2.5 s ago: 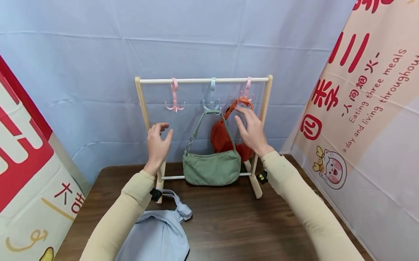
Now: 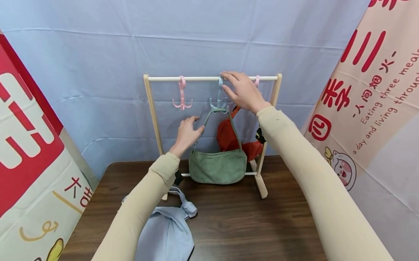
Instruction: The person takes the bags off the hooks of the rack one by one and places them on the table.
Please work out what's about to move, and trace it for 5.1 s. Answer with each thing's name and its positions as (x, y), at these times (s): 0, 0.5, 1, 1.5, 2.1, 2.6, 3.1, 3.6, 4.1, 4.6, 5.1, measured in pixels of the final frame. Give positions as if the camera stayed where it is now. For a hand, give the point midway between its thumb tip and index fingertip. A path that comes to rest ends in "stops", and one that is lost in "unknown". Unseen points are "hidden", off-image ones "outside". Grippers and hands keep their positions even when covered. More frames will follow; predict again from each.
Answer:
green shoulder bag: (217, 167) (217, 167) (217, 167) (217, 167) (215, 166) (212, 165) (211, 164) (209, 162) (207, 159) (207, 156) (208, 155)
left hand: (207, 122) (209, 122) (212, 123) (212, 126) (209, 123) (209, 118) (213, 112) (215, 104) (215, 98) (217, 94) (217, 92)

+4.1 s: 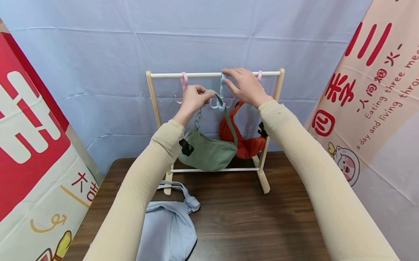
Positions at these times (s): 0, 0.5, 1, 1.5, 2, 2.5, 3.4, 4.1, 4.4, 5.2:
green shoulder bag: (209, 154) (209, 152) (210, 150) (210, 152) (213, 155) (211, 157) (209, 157) (210, 159) (211, 159) (218, 163)
left hand: (217, 95) (219, 90) (219, 88) (221, 88) (224, 90) (223, 91) (220, 89) (219, 91) (218, 91) (214, 99)
right hand: (227, 77) (228, 77) (228, 77) (228, 77) (229, 75) (233, 78) (234, 95) (230, 113) (232, 115) (241, 116)

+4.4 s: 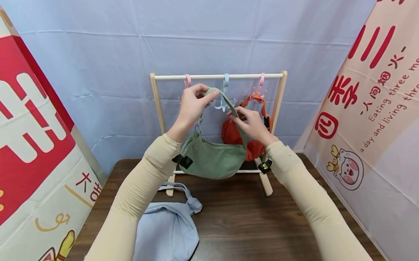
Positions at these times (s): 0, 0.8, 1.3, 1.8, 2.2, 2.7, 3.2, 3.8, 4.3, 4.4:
green shoulder bag: (213, 160) (221, 164) (222, 165) (224, 168) (226, 167) (229, 166) stops
left hand: (221, 93) (217, 100) (214, 105) (213, 110) (212, 110) (208, 111) (206, 114) (204, 119) stops
right hand: (234, 116) (244, 118) (247, 118) (250, 122) (254, 123) (256, 123) (257, 124) (259, 126) (263, 128) (263, 128)

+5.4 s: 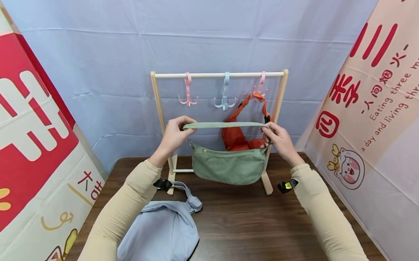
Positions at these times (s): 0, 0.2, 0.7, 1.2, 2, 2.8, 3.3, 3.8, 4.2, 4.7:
left hand: (202, 126) (200, 127) (198, 125) (197, 124) (196, 128) (196, 134) (196, 138) (196, 134) (195, 134) (196, 140)
right hand: (267, 131) (268, 133) (268, 136) (268, 135) (270, 136) (270, 137) (271, 139) (275, 140) stops

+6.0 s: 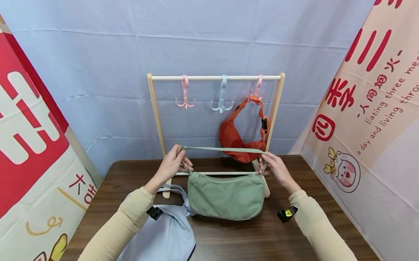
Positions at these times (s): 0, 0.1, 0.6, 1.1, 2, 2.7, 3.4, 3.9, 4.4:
green shoulder bag: (226, 196) (226, 197) (226, 207) (226, 214) (225, 229) (222, 229) (222, 229) (222, 233) (222, 234)
left hand: (191, 153) (191, 153) (192, 160) (191, 167) (187, 182) (184, 185) (184, 187) (187, 191) (187, 194)
right hand: (266, 158) (265, 159) (264, 164) (262, 169) (258, 181) (254, 184) (251, 185) (248, 189) (247, 191)

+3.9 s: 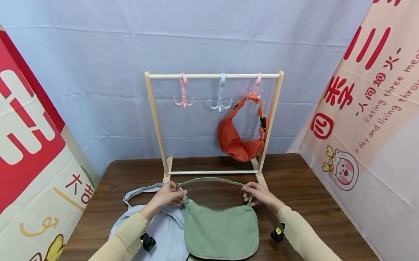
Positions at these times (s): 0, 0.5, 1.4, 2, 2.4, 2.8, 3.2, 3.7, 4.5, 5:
left hand: (186, 191) (186, 194) (184, 197) (185, 201) (186, 200) (186, 200) (187, 200) (187, 199) (194, 181) (197, 164)
right hand: (247, 188) (246, 190) (246, 193) (249, 198) (251, 200) (251, 200) (251, 199) (252, 199) (255, 193) (258, 181)

